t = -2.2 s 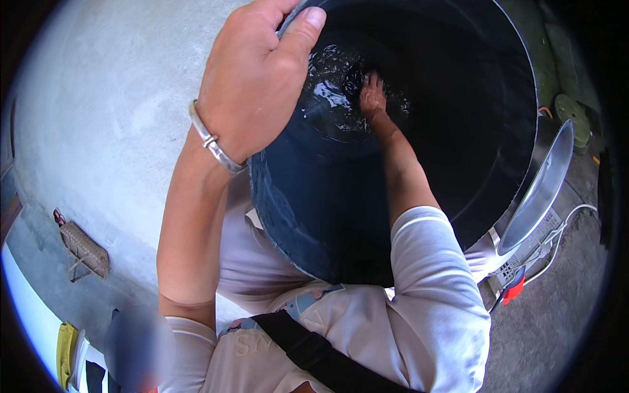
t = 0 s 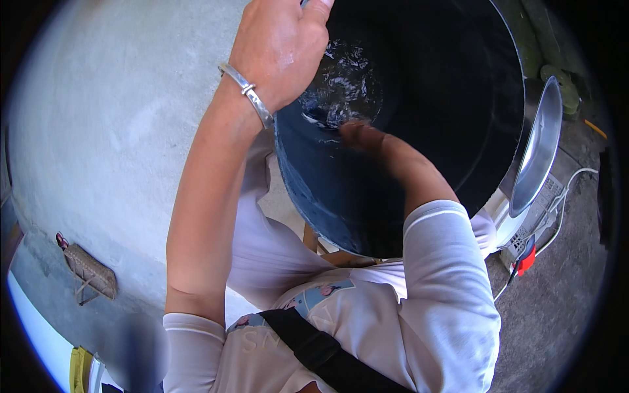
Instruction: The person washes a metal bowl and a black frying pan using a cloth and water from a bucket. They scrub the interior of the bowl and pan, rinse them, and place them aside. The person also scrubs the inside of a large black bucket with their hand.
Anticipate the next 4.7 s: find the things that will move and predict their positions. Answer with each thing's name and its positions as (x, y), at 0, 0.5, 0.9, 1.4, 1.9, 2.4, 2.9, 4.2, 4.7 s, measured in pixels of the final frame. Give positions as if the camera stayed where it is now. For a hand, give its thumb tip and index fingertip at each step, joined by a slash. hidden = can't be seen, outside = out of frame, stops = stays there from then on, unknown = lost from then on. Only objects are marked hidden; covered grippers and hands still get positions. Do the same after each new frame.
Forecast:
large black bucket: (398, 108) (404, 108) (391, 103) (403, 105) (407, 108) (418, 106) (425, 108) (396, 88) (390, 91)
dark wet cloth: (329, 120) (312, 113) (366, 109) (332, 133) (318, 115) (302, 97) (298, 69) (358, 131) (378, 49)
right hand: (352, 135)/(353, 133) (320, 128)/(315, 116) (365, 125)/(366, 116) (345, 144)/(337, 133) (285, 61)/(293, 53) (295, 103)/(295, 95) (286, 84)/(286, 72) (366, 139)/(365, 131) (387, 80)/(382, 64)

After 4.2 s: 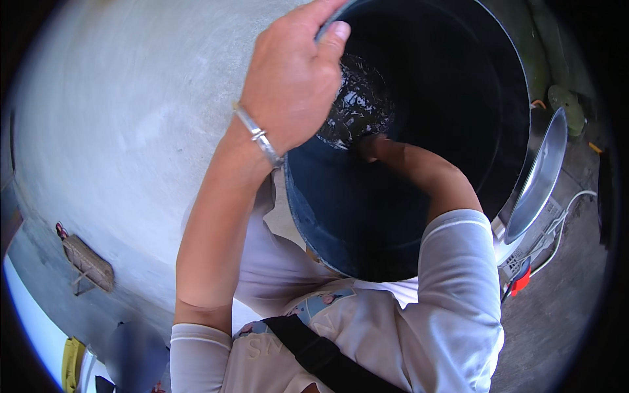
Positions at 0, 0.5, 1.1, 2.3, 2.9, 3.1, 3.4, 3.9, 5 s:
large black bucket: (405, 133) (398, 135) (405, 137) (423, 133) (421, 134) (426, 137) (429, 138) (427, 148) (410, 129)
dark wet cloth: (362, 145) (386, 65) (383, 57) hidden (364, 54) (393, 81) (297, 129) hidden hidden
left hand: (352, 26)/outside (347, 25)/outside (342, 24)/outside (358, 23)/outside (364, 17)/outside (364, 18)/outside (363, 26)/(354, 0) (360, 27)/(359, 2) (339, 32)/outside
right hand: (369, 154)/(368, 146) (394, 96)/(389, 80) (386, 78)/(375, 64) (327, 48)/(349, 45) (372, 73)/(366, 59) (389, 102)/(387, 89) (295, 129)/(296, 132) (399, 43)/(394, 40) (318, 77)/(317, 64)

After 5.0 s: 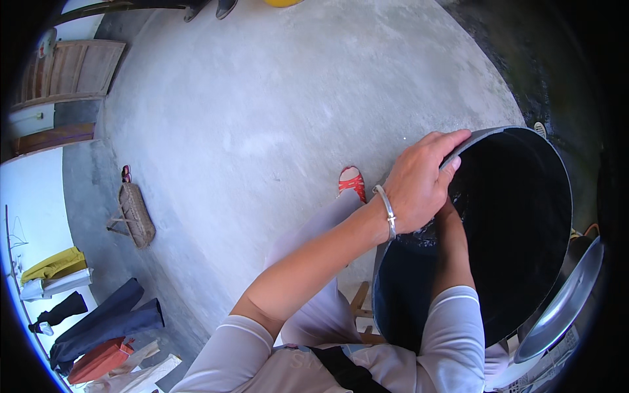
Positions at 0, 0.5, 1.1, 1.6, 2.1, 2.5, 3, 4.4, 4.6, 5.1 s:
dark wet cloth: hidden hidden (464, 197) (462, 193) (460, 189) (458, 185) (410, 201) hidden (409, 216) (460, 194)
left hand: (454, 160)/(461, 133) (464, 156)/(470, 129) (465, 152)/(470, 130) (462, 157)/(468, 136) (467, 158)/(474, 132) (463, 160)/(471, 136) (458, 155)/(469, 135) (473, 166)/(482, 139) (473, 162)/(481, 139) (465, 157)/(474, 137)
right hand: (418, 168)/(421, 156) (403, 181)/(407, 166) (459, 199)/(461, 198) (394, 213)/(394, 211) (404, 196)/(403, 188) (450, 201)/(448, 185) (411, 215)/(405, 209) (425, 200)/(446, 194) (397, 211)/(414, 205) (442, 194)/(461, 193)

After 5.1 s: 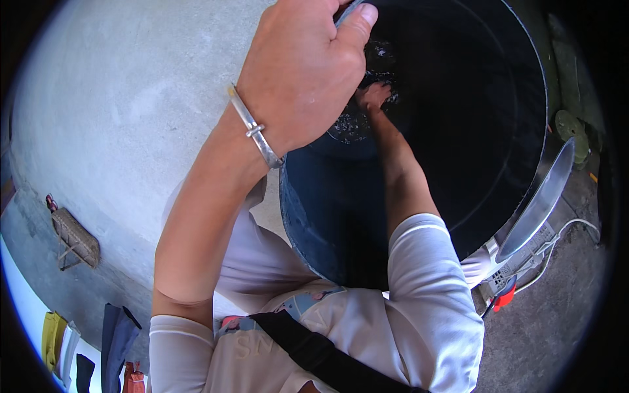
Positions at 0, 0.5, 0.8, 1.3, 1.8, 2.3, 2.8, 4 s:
large black bucket: (413, 133) (427, 138) (423, 135) (416, 125) (417, 131) (416, 144) (424, 131) (412, 130)
dark wet cloth: (378, 86) (341, 108) (348, 76) (373, 95) (376, 108) hidden hidden (375, 112)
left hand: (366, 8)/outside (386, 9)/outside (382, 4)/outside (386, 8)/outside (387, 13)/outside (368, 9)/outside (411, 8)/outside (372, 12)/outside
right hand: (357, 89)/(379, 85) (333, 125)/(335, 111) (351, 84)/(346, 70) (363, 98)/(380, 90) (363, 121)/(372, 117) (301, 107)/(305, 105) (312, 85)/(316, 70) (365, 122)/(375, 107)

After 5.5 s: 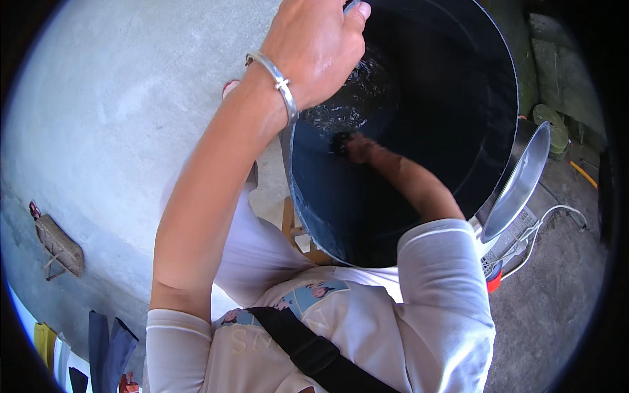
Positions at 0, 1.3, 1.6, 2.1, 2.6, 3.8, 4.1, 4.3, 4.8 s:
large black bucket: (403, 123) (387, 142) (390, 143) (406, 128) (415, 116) (419, 120) (423, 121) (416, 114) (414, 111)
dark wet cloth: (341, 144) (354, 152) (385, 55) (299, 134) (343, 74) (303, 73) (291, 98) (314, 74) (348, 103)
left hand: (368, 2)/outside (359, 3)/outside (369, 11)/outside (381, 14)/outside (390, 13)/(386, 3) (393, 10)/outside (397, 12)/outside (392, 14)/(394, 4) (393, 9)/outside
right hand: (350, 152)/(348, 147) (361, 160)/(364, 152) (386, 70)/(377, 54) (304, 138)/(304, 136) (343, 77)/(344, 68) (297, 87)/(299, 79) (303, 107)/(300, 101) (321, 76)/(313, 68) (340, 116)/(344, 118)

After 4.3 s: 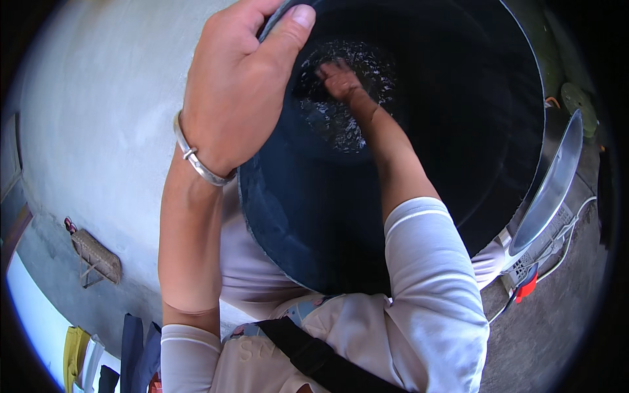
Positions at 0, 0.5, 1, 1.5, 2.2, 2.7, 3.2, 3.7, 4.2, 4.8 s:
large black bucket: (393, 133) (385, 132) (380, 140) (380, 139) (370, 151) (389, 150) (382, 155) (380, 160) (374, 166) (371, 170)
dark wet cloth: (322, 79) (364, 103) (365, 101) (365, 99) (371, 83) (314, 115) (316, 126) (311, 128) (300, 119) (291, 127)
left hand: (325, 8)/outside (319, 2)/outside (311, 10)/outside (325, 5)/outside (315, 11)/outside outside (314, 11)/outside (317, 14)/outside (311, 22)/outside (301, 21)/outside
right hand: (330, 80)/(320, 72) (358, 119)/(362, 119) (299, 82)/(298, 82) (361, 116)/(364, 113) (365, 98)/(368, 96) (305, 135)/(306, 132) (327, 154)/(326, 140) (327, 155)/(324, 135) (299, 134)/(300, 115) (298, 145)/(298, 139)

